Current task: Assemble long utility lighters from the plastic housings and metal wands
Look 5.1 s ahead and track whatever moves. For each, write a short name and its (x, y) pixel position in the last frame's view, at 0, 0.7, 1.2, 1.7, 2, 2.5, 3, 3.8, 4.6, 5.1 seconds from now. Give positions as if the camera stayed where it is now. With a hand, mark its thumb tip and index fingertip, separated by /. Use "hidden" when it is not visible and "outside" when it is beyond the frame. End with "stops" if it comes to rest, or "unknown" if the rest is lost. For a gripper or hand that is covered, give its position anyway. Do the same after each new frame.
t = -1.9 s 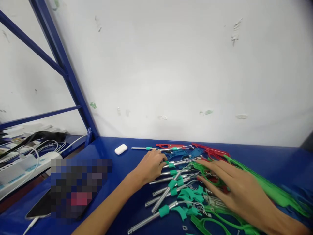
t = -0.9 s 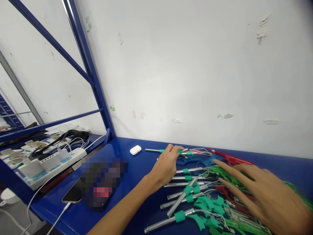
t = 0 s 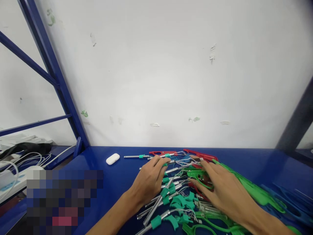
metal wand with teal collar and white wires: hidden (172, 175) (175, 178) (177, 180) (177, 180) (177, 182) (175, 179) (165, 167) (154, 156) (147, 149)
left hand: (164, 166)/(171, 161) (171, 173)/(181, 167) (172, 178)/(182, 175) (175, 181)/(185, 175) (177, 182)/(186, 177) (183, 181)/(188, 180) (183, 181)/(189, 179) (172, 167)/(175, 163) (162, 155)/(161, 153) (153, 150)/(151, 146)
right hand: (192, 179)/(194, 162) (196, 182)/(185, 169) (199, 187)/(186, 178) (208, 187)/(189, 179) (210, 188)/(190, 180) (212, 193)/(188, 183) (213, 193)/(184, 179) (204, 189)/(192, 183) (205, 184)/(193, 160) unknown

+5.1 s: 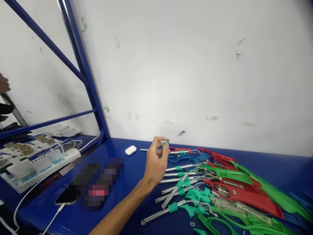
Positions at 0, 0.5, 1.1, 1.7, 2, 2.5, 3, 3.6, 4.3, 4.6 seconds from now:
metal wand with teal collar and white wires: (164, 143) (145, 179) outside outside outside outside outside outside stops
left hand: (170, 144)/(168, 140) (150, 179)/(150, 174) outside/(165, 234) outside outside/(167, 234) outside/(164, 229) outside outside outside outside

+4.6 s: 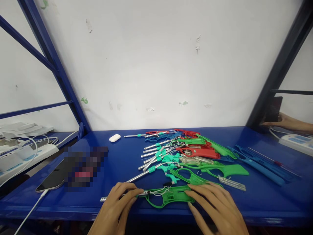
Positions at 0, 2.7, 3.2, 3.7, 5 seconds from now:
metal wand with teal collar and white wires: (135, 195) (130, 201) (131, 195) stops
green plastic lighter housing half: (179, 195) (170, 197) (169, 196) stops
right hand: (191, 207)/(186, 194) (156, 193)/(149, 197) (152, 188)/(147, 195) (150, 192)/(153, 202) (151, 193)/(152, 202)

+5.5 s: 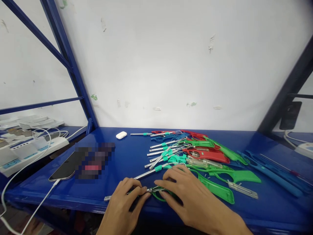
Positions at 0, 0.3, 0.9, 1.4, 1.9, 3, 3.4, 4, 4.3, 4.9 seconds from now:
green plastic lighter housing half: (178, 194) (182, 193) stops
left hand: (146, 190)/(148, 194) (147, 191)/(149, 193) (147, 192)/(149, 187) (163, 196)/(171, 185) (161, 187)/(166, 189) (158, 184)/(167, 189) (166, 186)/(167, 187) (157, 171)/(162, 164) (166, 171)/(173, 171) (163, 165)/(166, 170)
right hand: (164, 192)/(156, 189) (177, 196)/(171, 190) (180, 184)/(179, 185) (181, 192)/(181, 192) (179, 189)/(182, 190) (178, 190)/(183, 193) (178, 192)/(184, 194) stops

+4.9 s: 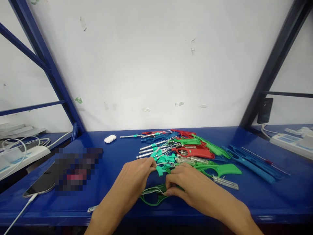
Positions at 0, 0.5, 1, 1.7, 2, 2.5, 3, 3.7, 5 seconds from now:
teal plastic trigger: (160, 170) (147, 188) (152, 198) (153, 194) (153, 193) (153, 194) (154, 195) (153, 196) (153, 193)
left hand: (151, 167)/(154, 172) (139, 184)/(144, 183) (143, 198)/(150, 196) (142, 195)/(149, 193) (144, 194)/(149, 193) (144, 195)/(149, 194) (146, 194)/(149, 196) (144, 193)/(147, 198) (143, 191)/(149, 192)
right hand: (165, 194)/(171, 195) (165, 193)/(171, 195) (166, 194)/(169, 198) (168, 192)/(168, 197) (167, 195)/(166, 195) (167, 194)/(166, 196) (164, 196)/(165, 198) (162, 194)/(164, 197) (164, 183)/(159, 185)

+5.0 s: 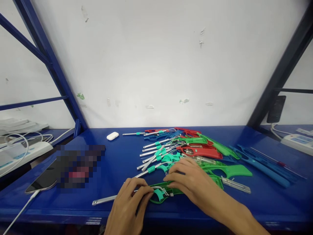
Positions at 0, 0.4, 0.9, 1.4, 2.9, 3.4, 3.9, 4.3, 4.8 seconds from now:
teal plastic trigger: (159, 194) (158, 193) (158, 191) (158, 191) (154, 189) (155, 190) stops
left hand: (147, 191)/(154, 193) (148, 189)/(154, 191) (149, 189)/(154, 190) (148, 187)/(153, 190) (146, 186)/(149, 191) (146, 185)/(150, 193) (142, 186)/(152, 190) (143, 186)/(153, 189) (145, 186)/(153, 187)
right hand: (169, 183)/(164, 185) (166, 177)/(166, 186) (164, 176)/(163, 179) (167, 189)/(167, 193) (160, 185)/(166, 188) (163, 187)/(165, 190) (164, 191)/(164, 196) (166, 190)/(164, 196) (169, 190)/(164, 196)

